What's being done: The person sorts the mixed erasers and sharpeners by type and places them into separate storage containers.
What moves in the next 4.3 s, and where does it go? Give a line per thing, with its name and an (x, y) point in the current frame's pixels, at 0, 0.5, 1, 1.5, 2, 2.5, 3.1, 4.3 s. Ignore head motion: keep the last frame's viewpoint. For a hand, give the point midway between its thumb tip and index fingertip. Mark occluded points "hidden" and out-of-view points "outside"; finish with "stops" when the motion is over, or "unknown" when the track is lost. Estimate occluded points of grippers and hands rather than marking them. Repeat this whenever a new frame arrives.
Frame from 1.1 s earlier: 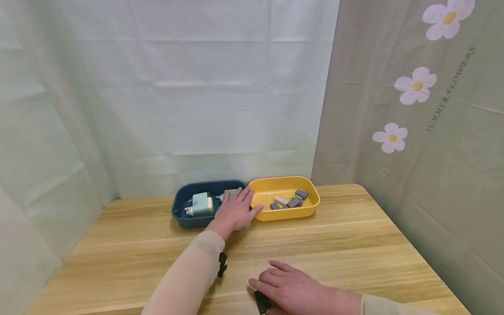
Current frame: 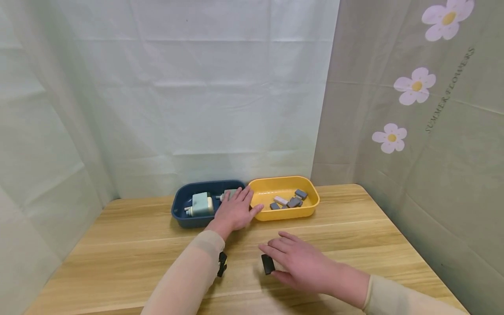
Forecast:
black rectangular eraser: (268, 264) (274, 240) (278, 219) (285, 200) (288, 188) (288, 182) (290, 180) (287, 198)
right hand: (257, 262) (263, 239) (268, 218) (276, 200) (278, 188) (279, 180) (282, 178) (278, 182)

